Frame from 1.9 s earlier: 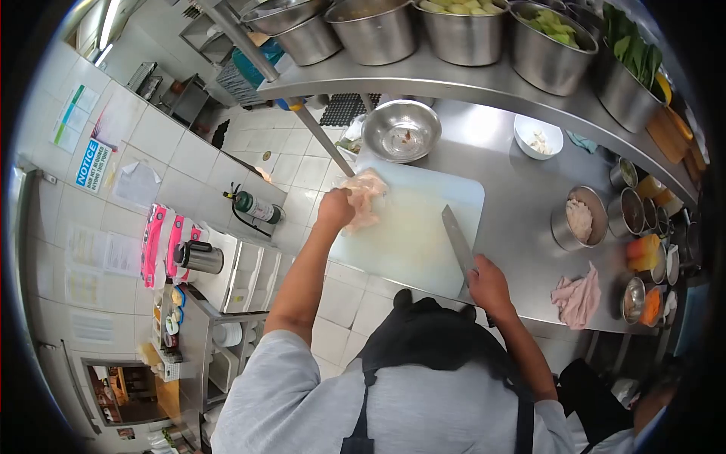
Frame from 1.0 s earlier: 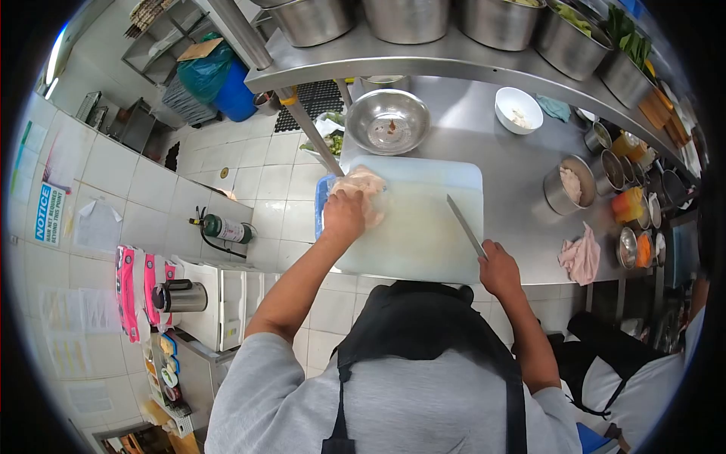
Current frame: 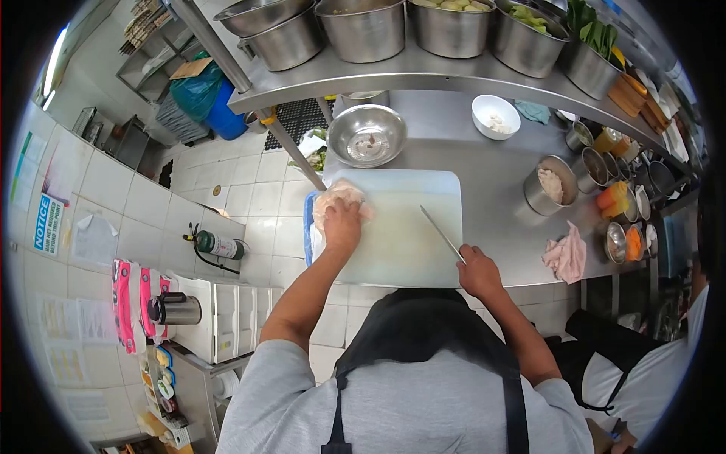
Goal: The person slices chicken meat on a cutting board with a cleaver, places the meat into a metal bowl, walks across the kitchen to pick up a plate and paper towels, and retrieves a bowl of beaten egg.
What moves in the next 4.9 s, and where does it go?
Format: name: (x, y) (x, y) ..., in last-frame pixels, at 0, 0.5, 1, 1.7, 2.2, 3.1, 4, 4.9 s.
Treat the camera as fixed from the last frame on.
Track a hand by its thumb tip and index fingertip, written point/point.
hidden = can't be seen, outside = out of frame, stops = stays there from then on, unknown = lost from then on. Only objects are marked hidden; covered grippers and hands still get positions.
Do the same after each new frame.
steel cleaver: (444, 235) (444, 234) (444, 234) (445, 233) (444, 235) (451, 254) (445, 247) (423, 239)
raw chicken portion: hidden (349, 218) (376, 235) (415, 250) (425, 244) (433, 248) (428, 244) hidden
left hand: (358, 219)/(355, 204) (349, 207)/(344, 198) (376, 238)/(380, 228) (404, 252)/(415, 244) (421, 246)/(423, 240) (431, 249)/(434, 243) (429, 246)/(429, 243) (380, 243)/(378, 236)
right hand: (460, 265)/(465, 255) (460, 265)/(466, 255) (460, 265)/(465, 254) (461, 264)/(466, 256) (460, 267)/(466, 258) (477, 290)/(476, 281) (476, 280)/(473, 269) (450, 264)/(451, 258)

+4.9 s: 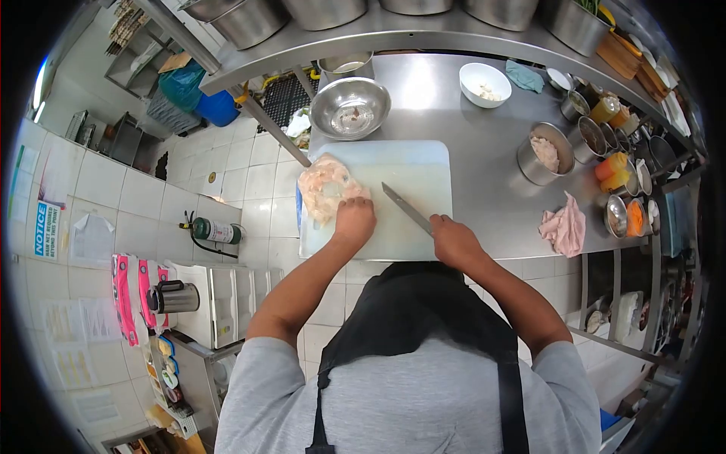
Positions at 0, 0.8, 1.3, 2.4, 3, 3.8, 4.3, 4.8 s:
steel cleaver: (408, 210) (421, 204) (428, 212) (422, 219) (410, 210) (416, 205) (419, 205) (422, 224)
raw chicken portion: hidden (423, 229) (424, 223) (411, 201) stops
left hand: (367, 216)/(365, 209) (407, 232)/(419, 223) (416, 233)/(420, 225) (411, 226)/(413, 221) (353, 201)/(355, 186) (353, 188)/(348, 185) (397, 233)/(401, 212) (404, 228)/(407, 221)
right hand: (438, 235)/(439, 228) (442, 231)/(446, 224) (450, 244)/(454, 236) (450, 249)/(448, 241) (442, 236)/(440, 227) (446, 232)/(444, 223) (444, 228)/(446, 221) (457, 255)/(453, 246)

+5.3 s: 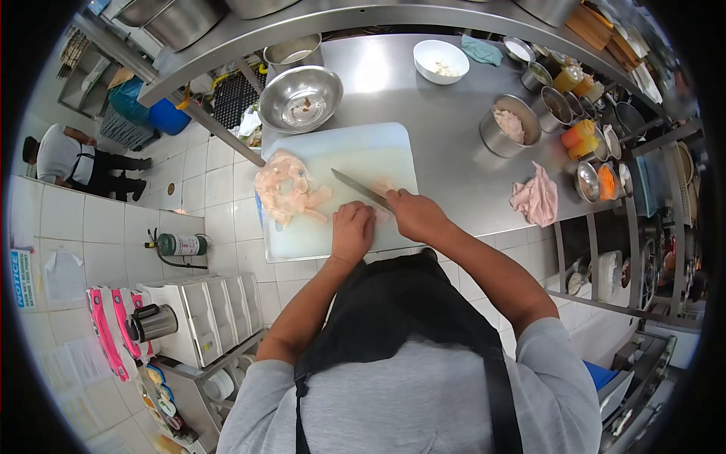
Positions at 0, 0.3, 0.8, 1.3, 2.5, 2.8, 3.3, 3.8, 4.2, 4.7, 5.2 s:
steel cleaver: (363, 190) (387, 213) (374, 187) (382, 183) (381, 211) (384, 202) (390, 198) (390, 198) (391, 210) (383, 208) (379, 207)
raw chicken piece: hidden hidden hidden hidden (278, 176) (279, 186) (369, 209) (375, 209) (377, 213) (375, 217) (373, 219)
left hand: (371, 219)/(372, 212) (369, 218)/(369, 212) (373, 216)/(375, 210) (346, 177)/(376, 180) (284, 177)/(282, 171) (296, 188)/(290, 179) (374, 219)/(365, 207) (373, 219)/(375, 208) (378, 218)/(378, 208) (378, 219)/(376, 212) (376, 220)/(373, 216)
right hand: (405, 214)/(397, 203) (432, 237)/(426, 227) (401, 212)/(405, 203) (403, 202)/(401, 197) (412, 229)/(415, 220) (412, 222)/(417, 213) (414, 220)/(419, 212) (421, 227)/(422, 220) (430, 243)/(427, 235) (427, 237)/(421, 227) (423, 235)/(415, 223)

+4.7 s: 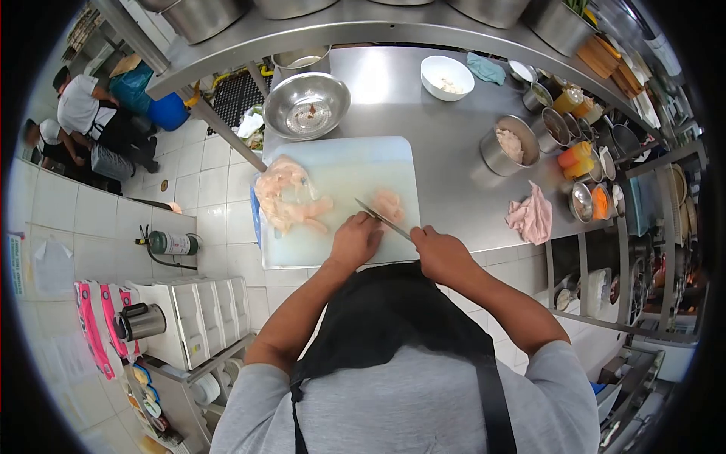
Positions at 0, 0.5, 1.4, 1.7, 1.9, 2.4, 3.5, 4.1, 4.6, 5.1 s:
steel cleaver: (386, 221) (382, 220) (389, 234) (391, 233) (400, 241) (414, 250) (418, 204) (417, 205) (412, 210) (407, 205)
left hand: (379, 232)/(377, 225) (377, 232)/(374, 228) (385, 224)/(381, 213) (377, 217)/(374, 209) (373, 214)/(373, 209) (383, 224)/(390, 192) (381, 204)/(383, 194) (394, 199)/(392, 185) (387, 198)/(389, 194) (386, 201)/(386, 194)
right hand: (428, 251)/(422, 241) (423, 250)/(416, 237) (423, 248)/(418, 241) (430, 251)/(426, 245) (439, 256)/(437, 251) (455, 267)/(455, 258) (436, 233)/(439, 222) (434, 241)/(437, 226) (437, 254)/(438, 240) (432, 249)/(432, 236)

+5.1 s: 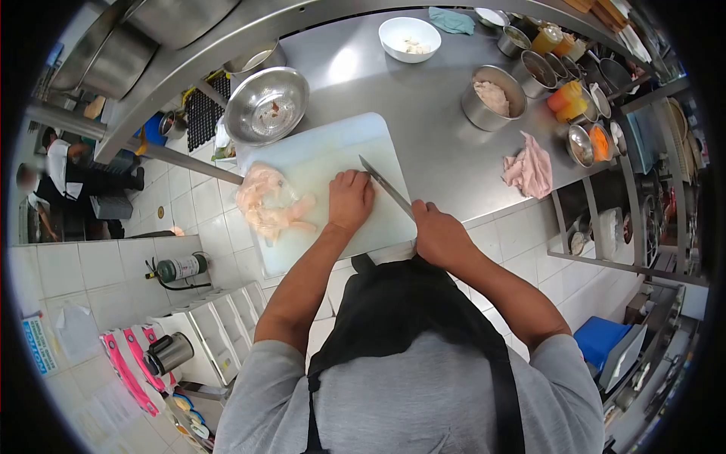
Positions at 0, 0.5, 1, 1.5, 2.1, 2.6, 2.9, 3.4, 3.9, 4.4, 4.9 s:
steel cleaver: (389, 188) (382, 193) (379, 190) (385, 193) (380, 192) (378, 188) (366, 176) (367, 182) (382, 181) (379, 191) (381, 190)
left hand: (368, 186)/(367, 179) (364, 188)/(362, 184) (354, 181)/(351, 175) (364, 184)/(362, 182) (363, 188)/(361, 187) (355, 189)/(356, 179) (360, 189)/(362, 182) (364, 196)/(360, 186) (371, 193)/(361, 179) (364, 192)/(362, 186) (365, 191)/(362, 184)
right hand: (425, 229)/(422, 216) (420, 233)/(419, 221) (415, 224)/(412, 212) (421, 231)/(418, 219) (416, 232)/(414, 220) (415, 225)/(412, 213) (401, 213)/(399, 201) (406, 223)/(401, 211) (414, 213)/(413, 201) (418, 230)/(415, 221) (415, 223)/(409, 204)

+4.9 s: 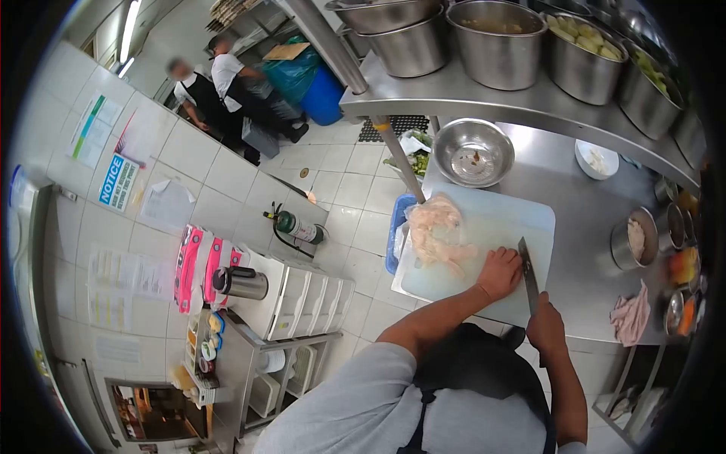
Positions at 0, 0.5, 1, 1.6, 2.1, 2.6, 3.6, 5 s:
steel cleaver: (530, 276) (524, 271) (525, 261) (524, 265) (525, 258) (523, 268) stops
right hand: (539, 317)/(543, 299) (530, 313)/(533, 299) (533, 306)/(536, 294) (529, 313)/(532, 304) (532, 302)/(535, 292) (527, 315)/(531, 306) (532, 316)/(536, 302) (536, 312)/(537, 300)

